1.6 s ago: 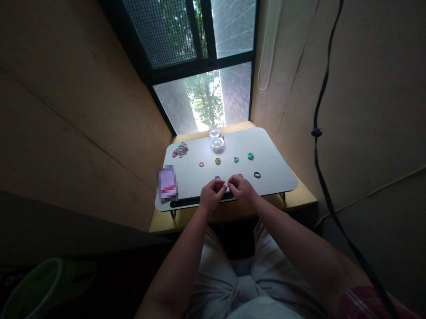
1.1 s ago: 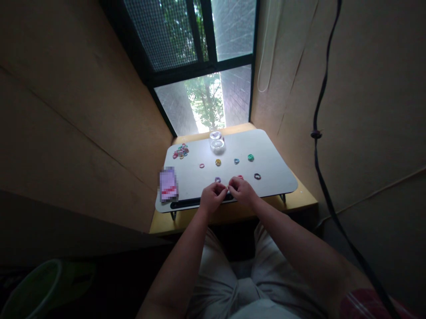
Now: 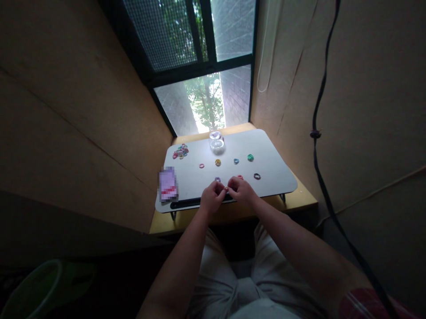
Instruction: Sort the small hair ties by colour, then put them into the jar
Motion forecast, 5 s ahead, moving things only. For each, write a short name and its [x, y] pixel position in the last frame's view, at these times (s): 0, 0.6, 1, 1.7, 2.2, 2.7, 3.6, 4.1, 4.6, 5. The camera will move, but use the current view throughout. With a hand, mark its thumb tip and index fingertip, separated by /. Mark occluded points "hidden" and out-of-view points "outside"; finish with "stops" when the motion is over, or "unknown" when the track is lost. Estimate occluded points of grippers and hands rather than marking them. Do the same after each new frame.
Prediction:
right hand: [228, 189]/[230, 189] [229, 189]/[230, 190] [229, 189]/[231, 190] [229, 189]/[230, 190] [228, 190]/[230, 190] [228, 189]/[230, 191] [227, 188]/[229, 193] [226, 188]/[226, 191] [229, 189]/[223, 174] [227, 189]/[222, 187]

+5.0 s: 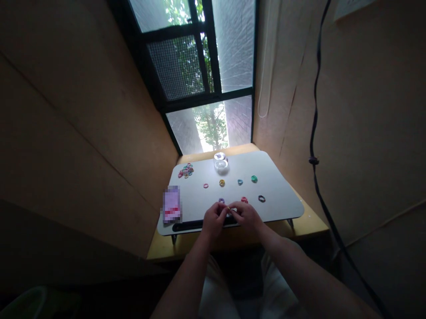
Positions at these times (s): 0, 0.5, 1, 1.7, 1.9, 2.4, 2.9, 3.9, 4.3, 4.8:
yellow hair tie: [228, 207] [229, 207] [227, 207] [229, 208] [226, 207] [219, 184] [222, 181] [229, 185] [229, 186] [221, 181]
left hand: [227, 208]/[227, 210] [228, 208]/[227, 211] [225, 207]/[225, 209] [226, 209]/[226, 212] [222, 205]/[222, 208] [218, 183]/[218, 183] [221, 179]/[219, 180] [217, 183]/[217, 183] [229, 183]/[229, 185] [220, 179]/[222, 180]
right hand: [230, 211]/[225, 209] [232, 210]/[228, 209] [232, 211]/[236, 215] [232, 211]/[236, 215] [231, 211]/[234, 215] stops

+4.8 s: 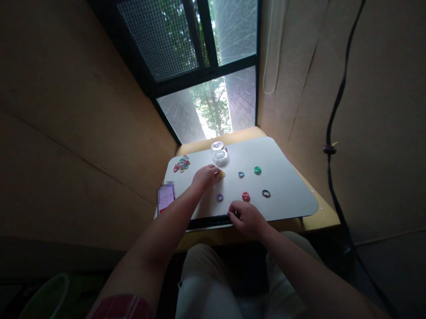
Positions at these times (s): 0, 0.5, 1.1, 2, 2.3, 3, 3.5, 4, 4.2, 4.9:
small pale hair tie: hidden hidden [181, 168] [226, 207] [228, 207] [230, 210] stops
left hand: [219, 174]/[221, 174] [182, 169]/[184, 167] [183, 170]/[183, 171] [223, 205]/[224, 207] [226, 208]/[228, 209] [227, 209]/[228, 211] stops

